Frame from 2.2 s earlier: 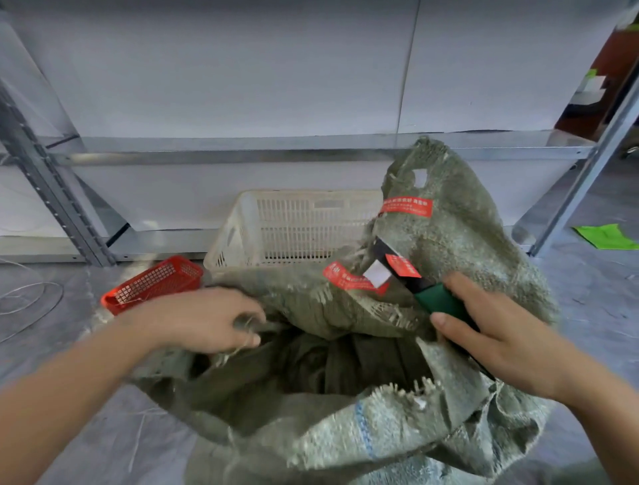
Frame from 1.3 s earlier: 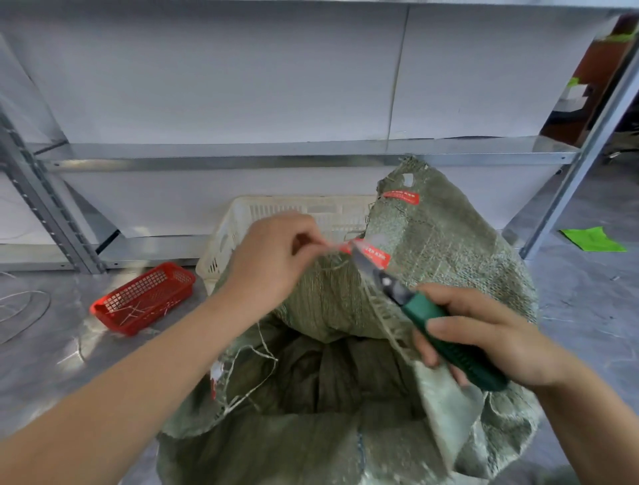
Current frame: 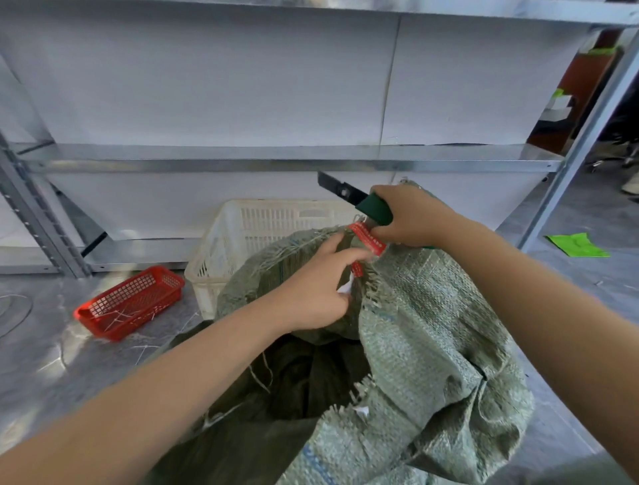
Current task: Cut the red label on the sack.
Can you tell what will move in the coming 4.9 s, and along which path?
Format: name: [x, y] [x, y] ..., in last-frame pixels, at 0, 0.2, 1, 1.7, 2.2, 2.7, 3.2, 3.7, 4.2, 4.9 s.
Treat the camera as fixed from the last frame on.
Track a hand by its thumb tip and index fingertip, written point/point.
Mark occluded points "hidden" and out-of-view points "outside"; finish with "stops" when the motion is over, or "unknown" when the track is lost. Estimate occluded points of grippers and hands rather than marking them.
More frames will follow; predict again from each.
green woven sack: [384, 355] [388, 354] [392, 381] [395, 380] [393, 376] [390, 382] [386, 387] [384, 396] [379, 401] [377, 392]
green-handled utility knife: [370, 205] [407, 197] [427, 229] [463, 235] [527, 215] [509, 225] [489, 266] [484, 293] [563, 207] [497, 252]
left hand: [343, 285]/[380, 245] [356, 262]/[389, 232] [384, 332]/[391, 274] [400, 322]/[438, 266] [392, 323]/[418, 265] [377, 324]/[416, 267] [385, 330]/[428, 289] [396, 321]/[421, 303] [401, 345]/[412, 342] [382, 314]/[399, 314]
right hand: [371, 226]/[372, 213] [399, 215]/[407, 201] [400, 259]/[412, 246] [443, 246]/[453, 256] [517, 225]/[509, 219] [484, 237]/[480, 232] [478, 284]/[462, 279] [478, 311]/[482, 308] [530, 212]/[535, 235] [495, 262]/[498, 254]

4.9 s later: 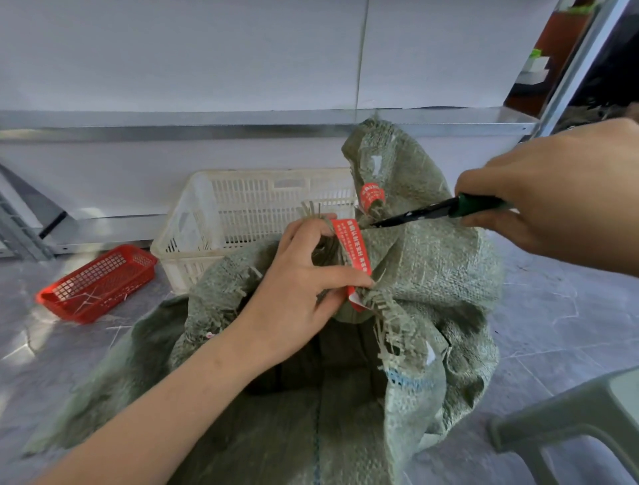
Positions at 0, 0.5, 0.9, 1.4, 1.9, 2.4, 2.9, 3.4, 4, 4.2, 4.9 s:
green woven sack: [344, 355] [341, 356] [342, 360] [339, 358] [345, 353] [341, 355] [319, 336] [345, 362] [344, 360] [346, 360] [350, 352]
green-handled utility knife: [466, 205] [431, 228] [433, 251] [428, 269] [459, 141] [351, 192] [488, 197] [500, 222] [546, 179] [573, 180] [519, 218]
left hand: [349, 277]/[368, 277] [350, 295]/[372, 288] [366, 304]/[384, 297] [364, 290]/[381, 284] [345, 287]/[352, 284] [329, 320]/[346, 308] [174, 232]/[196, 204] [435, 297]/[468, 280] [423, 309]/[483, 260] [423, 308]/[483, 258] [413, 291]/[461, 271]
right hand: [463, 215]/[468, 209] [420, 239]/[424, 230] [419, 261]/[430, 255] [421, 280]/[429, 276] [432, 148]/[440, 165] [352, 209]/[346, 195] [451, 219]/[478, 226] [450, 251]/[463, 253] [554, 188]/[514, 196] [558, 207]/[544, 209] [517, 237]/[478, 236]

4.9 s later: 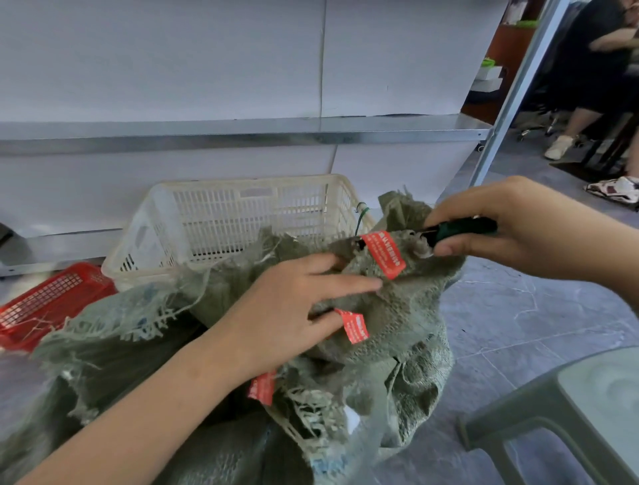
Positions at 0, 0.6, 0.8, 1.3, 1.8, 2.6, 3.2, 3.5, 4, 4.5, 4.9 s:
green woven sack: [290, 375] [283, 360] [280, 360] [279, 359] [267, 359] [285, 346] [289, 354] [290, 353] [292, 346] [287, 344] [285, 345]
green-handled utility knife: [444, 232] [424, 242] [425, 250] [500, 168] [343, 273] [362, 268] [336, 281] [332, 274] [347, 253] [338, 257] [363, 268]
left hand: [354, 307]/[398, 285] [355, 268]/[355, 261] [346, 261]/[342, 236] [307, 281]/[290, 246] [311, 270]/[286, 243] [290, 332]/[307, 286] [302, 289]/[269, 285] [320, 310]/[312, 291] [301, 248]/[303, 274] [293, 242]/[295, 249] [273, 214]/[273, 192]
right hand: [439, 252]/[413, 249] [413, 256]/[405, 259] [416, 252]/[398, 252] [485, 140]/[479, 157] [307, 279]/[328, 282] [317, 279]/[328, 281] [291, 281]/[296, 281] [287, 275]/[300, 277] [289, 261]/[325, 250] [295, 267]/[305, 262] [322, 265]/[340, 271]

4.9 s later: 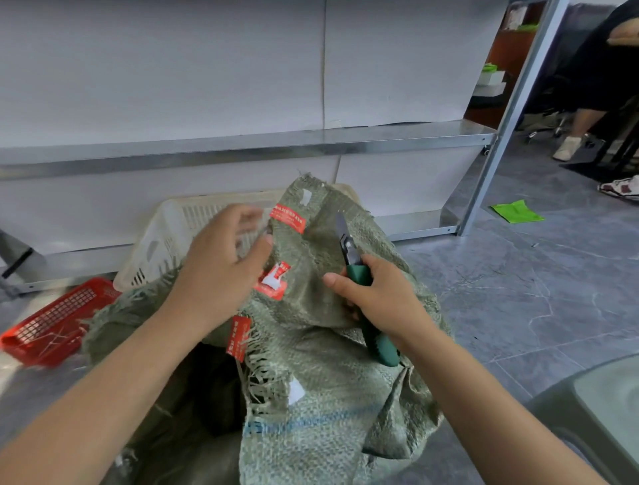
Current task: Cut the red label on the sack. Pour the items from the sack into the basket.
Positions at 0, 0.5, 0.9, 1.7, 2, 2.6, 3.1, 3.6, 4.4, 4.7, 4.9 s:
green woven sack: [290, 355] [283, 336] [283, 336] [283, 336] [283, 336] [279, 397] [293, 383] [263, 349] outside outside outside
green-handled utility knife: [359, 277] [483, 363] [450, 467] [434, 471] stops
left hand: [271, 226]/[271, 205] [486, 400]/[475, 348] [491, 477]/[499, 437] [515, 452]/[512, 413] [417, 384]/[393, 324] [217, 402]/[196, 284] [246, 337]/[236, 320] [208, 179]/[220, 179] unknown
right hand: [321, 274]/[339, 280] [482, 345]/[474, 347] [454, 444]/[453, 452] [465, 360]/[456, 361] [377, 348]/[391, 248] [279, 285]/[279, 275] [239, 299]/[262, 227] [226, 232]/[241, 204] outside outside outside

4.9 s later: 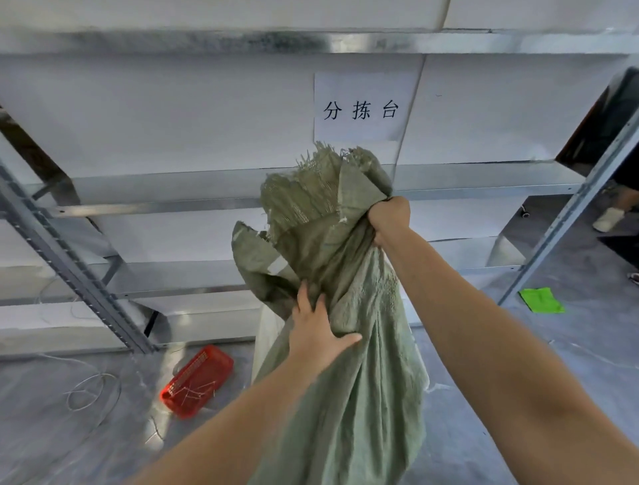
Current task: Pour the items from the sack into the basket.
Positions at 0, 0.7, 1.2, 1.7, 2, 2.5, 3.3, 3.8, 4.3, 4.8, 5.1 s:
green woven sack: [349, 335] [346, 294] [339, 314] [325, 342] [318, 345] [313, 339] [321, 336] [329, 347] [330, 349] [335, 335] [346, 309]
left hand: [361, 330]/[325, 293] [330, 239]/[323, 245] [326, 245]/[320, 246] [329, 336]/[311, 300] [308, 394]/[311, 340] [302, 344]/[287, 322] [291, 336]/[284, 314] [309, 331]/[305, 311] [296, 321]/[298, 298] [283, 297]/[285, 293] [278, 270]/[282, 267]
right hand: [371, 209]/[373, 209] [346, 302]/[390, 271] [326, 316]/[332, 319] [334, 262]/[336, 269] [341, 267]/[342, 275] [311, 360]/[322, 328] [338, 335]/[346, 313] [351, 333]/[355, 316] [370, 329]/[363, 324] [375, 308]/[370, 307] [394, 261]/[389, 258]

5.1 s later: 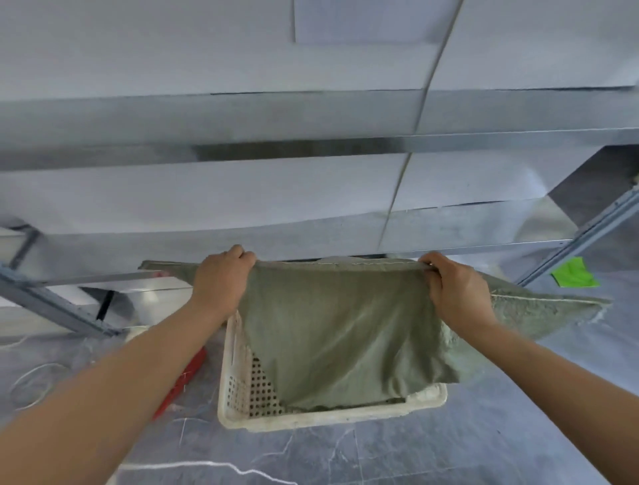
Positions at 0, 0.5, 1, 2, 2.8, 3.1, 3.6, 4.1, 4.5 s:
green woven sack: [344, 330] [376, 319] [337, 260] [446, 201] [444, 184] [453, 220] [392, 55] [357, 86] [317, 212]
left hand: [232, 278]/[241, 271] [102, 74]/[130, 79] outside unknown
right hand: [431, 267]/[420, 260] [573, 17]/[533, 36] outside outside outside outside unknown

